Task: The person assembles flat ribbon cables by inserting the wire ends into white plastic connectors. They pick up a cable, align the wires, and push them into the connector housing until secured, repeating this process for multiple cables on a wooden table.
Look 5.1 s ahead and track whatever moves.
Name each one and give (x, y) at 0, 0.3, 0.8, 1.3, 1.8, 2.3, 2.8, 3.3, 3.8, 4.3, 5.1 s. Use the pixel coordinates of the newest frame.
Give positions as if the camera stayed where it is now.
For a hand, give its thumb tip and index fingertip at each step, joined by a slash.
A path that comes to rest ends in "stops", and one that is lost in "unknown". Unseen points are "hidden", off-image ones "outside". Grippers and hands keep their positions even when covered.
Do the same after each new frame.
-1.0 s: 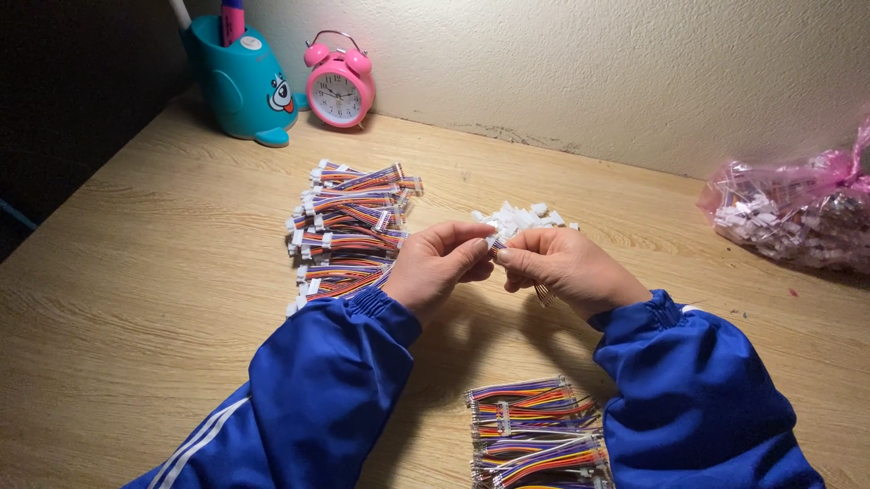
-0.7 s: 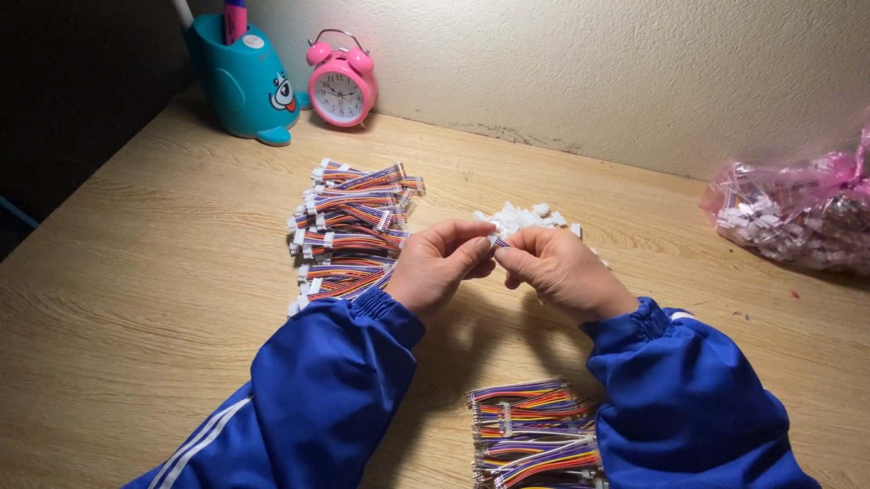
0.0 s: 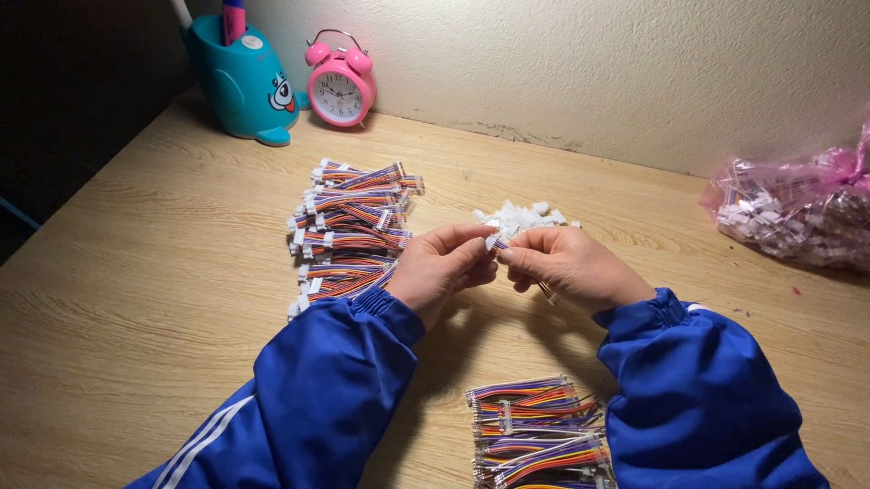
multicolored ribbon cable: (522, 265) (525, 266) (507, 251) (510, 252) (524, 263) (509, 253) (511, 253) (509, 252) (508, 254) (508, 253) (489, 248)
left hand: (486, 242)/(491, 229) (486, 241)/(492, 230) (491, 244)/(492, 227) (496, 251)/(498, 234) (487, 242)/(491, 226) (493, 245)/(495, 228) (497, 252)/(499, 236) (492, 245)/(495, 228) (496, 251)/(496, 236) (489, 234)/(490, 238) (451, 224)/(451, 233)
right hand: (502, 258)/(505, 264) (501, 262)/(509, 267) (499, 262)/(506, 265) (500, 263)/(508, 266) (502, 257)/(508, 264) (501, 265)/(509, 271) (500, 267)/(508, 272) (502, 265)/(509, 270) (496, 267)/(503, 272) (504, 257)/(509, 266) (560, 287)/(551, 276)

